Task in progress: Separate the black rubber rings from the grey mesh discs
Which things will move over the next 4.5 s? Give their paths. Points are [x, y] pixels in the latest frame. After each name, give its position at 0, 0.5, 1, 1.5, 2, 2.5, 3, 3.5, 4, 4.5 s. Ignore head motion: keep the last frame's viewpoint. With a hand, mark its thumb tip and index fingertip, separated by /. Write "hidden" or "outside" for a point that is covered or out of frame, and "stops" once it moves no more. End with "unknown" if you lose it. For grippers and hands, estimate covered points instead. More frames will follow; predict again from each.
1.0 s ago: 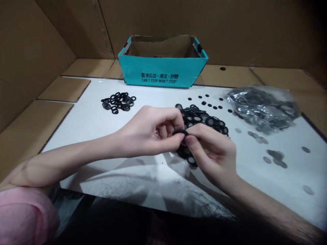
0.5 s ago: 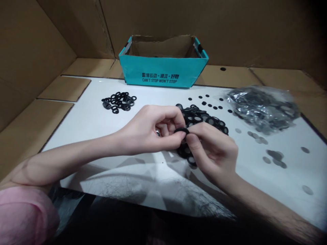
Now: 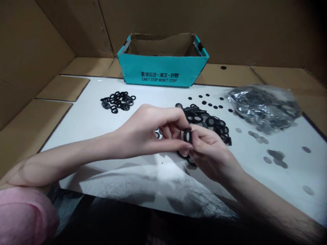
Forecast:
black rubber ring with mesh insert: [188, 137] [177, 136] [183, 133] [187, 128] [182, 130] [183, 133] [201, 119] hidden hidden hidden
left hand: [191, 149]/[186, 139] [180, 138]/[178, 138] [188, 143]/[174, 136] [191, 125]/[174, 135] [181, 129]/[172, 135] [197, 132]/[172, 137] [140, 86]/[133, 93] [119, 95]/[109, 97] [115, 101]/[110, 99] [114, 98]/[112, 96]
right hand: [190, 132]/[190, 150] [178, 138]/[180, 135] [180, 133]/[183, 136] [183, 132]/[186, 129] [182, 134]/[183, 136] [178, 136]/[181, 132] [207, 120]/[197, 112] [243, 111]/[255, 89] [244, 130]/[240, 126] [236, 128]/[234, 123]

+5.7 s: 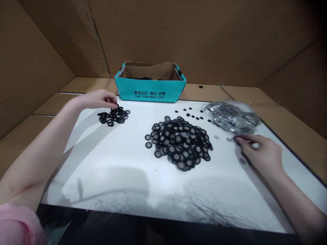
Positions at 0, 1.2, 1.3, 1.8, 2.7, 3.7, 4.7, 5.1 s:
black rubber ring: [117, 106] [158, 133] [162, 139] [167, 142] [167, 144] [169, 142] [167, 138] [168, 142]
grey mesh disc: [236, 139] [185, 138] [173, 141] [169, 141] [167, 143] [169, 142] [167, 137] [168, 143]
left hand: [118, 108]/[115, 108] [158, 140]/[154, 136] [163, 146]/[159, 141] [167, 150]/[164, 146] [170, 152]/[163, 149] [170, 145]/[164, 147] [170, 144]/[166, 143] [172, 149]/[165, 149]
right hand: [238, 139]/[237, 139] [185, 138]/[184, 132] [175, 139]/[177, 134] [169, 141]/[169, 143] [170, 143]/[171, 153] [171, 142]/[171, 151] [171, 139]/[171, 147] [171, 142]/[173, 153]

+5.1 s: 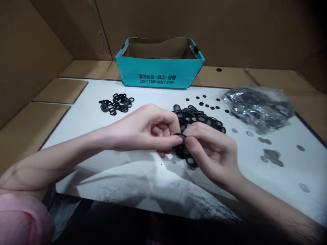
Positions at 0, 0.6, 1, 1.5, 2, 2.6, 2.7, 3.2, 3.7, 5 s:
black rubber ring: [180, 136] [181, 133] [171, 140] [173, 139] [179, 135] [174, 140] [175, 137] [181, 136] [178, 134] [178, 140]
left hand: [185, 144]/[176, 144] [185, 140]/[179, 140] [169, 147]/[166, 145] [172, 149]/[167, 144] [182, 142]/[174, 141] [173, 148]/[164, 148] [176, 145]/[168, 146] [180, 142]/[180, 138] [179, 140]/[174, 138] [184, 148]/[176, 140]
right hand: [184, 136]/[186, 150] [184, 136]/[186, 148] [177, 141]/[177, 150] [179, 140]/[180, 150] [183, 138]/[183, 148] [181, 140]/[181, 149] [181, 138]/[181, 148] [183, 136]/[181, 146] [182, 137]/[183, 146] [179, 137]/[175, 140]

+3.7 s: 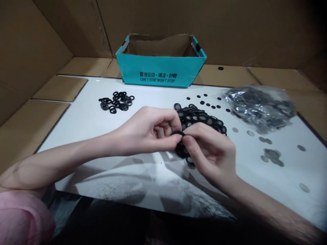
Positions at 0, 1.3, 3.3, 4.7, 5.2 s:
black rubber ring: [179, 133] [179, 139] [202, 120] hidden hidden
grey mesh disc: hidden [179, 139] [202, 120] hidden hidden
left hand: [180, 139]/[175, 137] [185, 147]/[176, 139] unknown
right hand: [183, 136]/[183, 146] [180, 137]/[176, 139] [205, 126]/[197, 114] [250, 139]/[253, 135] [253, 134]/[253, 134]

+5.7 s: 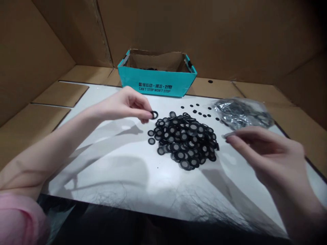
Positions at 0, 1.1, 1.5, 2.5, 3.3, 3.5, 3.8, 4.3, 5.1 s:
black rubber ring: [154, 115] [179, 147] [177, 151] [177, 146] [170, 149] [171, 145] [175, 146] [175, 143] [176, 141]
grey mesh disc: [227, 135] [180, 147] [178, 150] [177, 146] hidden hidden hidden hidden [176, 143]
left hand: [152, 118]/[150, 119] [184, 152]/[173, 152] [180, 156]/[167, 157] [181, 155]/[173, 151] [169, 158]/[166, 154] [171, 152]/[168, 152] [178, 155]/[171, 152] [177, 150]/[169, 151] [176, 146]/[175, 146]
right hand: [225, 138]/[229, 139] [174, 151]/[181, 162] [176, 152]/[180, 164] [182, 144]/[183, 159] [175, 148]/[177, 160] [175, 147]/[177, 158] [180, 145]/[180, 157] [179, 145]/[180, 156] [179, 144]/[179, 153]

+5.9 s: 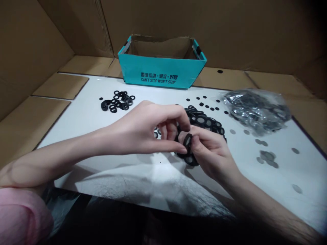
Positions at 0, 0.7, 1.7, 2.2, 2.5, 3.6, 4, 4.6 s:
black rubber ring: [188, 142] [181, 139] [188, 145] [183, 143] [197, 122] hidden hidden hidden
grey mesh disc: [188, 141] [181, 140] hidden hidden [197, 122] hidden hidden hidden
left hand: [187, 152]/[184, 138] [180, 144]/[178, 145] [186, 151]/[183, 146] [180, 140]/[176, 143] [173, 127]/[175, 120] [123, 97]/[118, 92] [124, 93]/[119, 94] [119, 92]/[116, 93]
right hand: [190, 136]/[185, 149] [185, 140]/[184, 151] [188, 141]/[179, 150] [177, 144]/[177, 141] [197, 124]/[199, 113] [208, 125]/[205, 109] [263, 135]/[262, 129] [269, 154]/[271, 157]

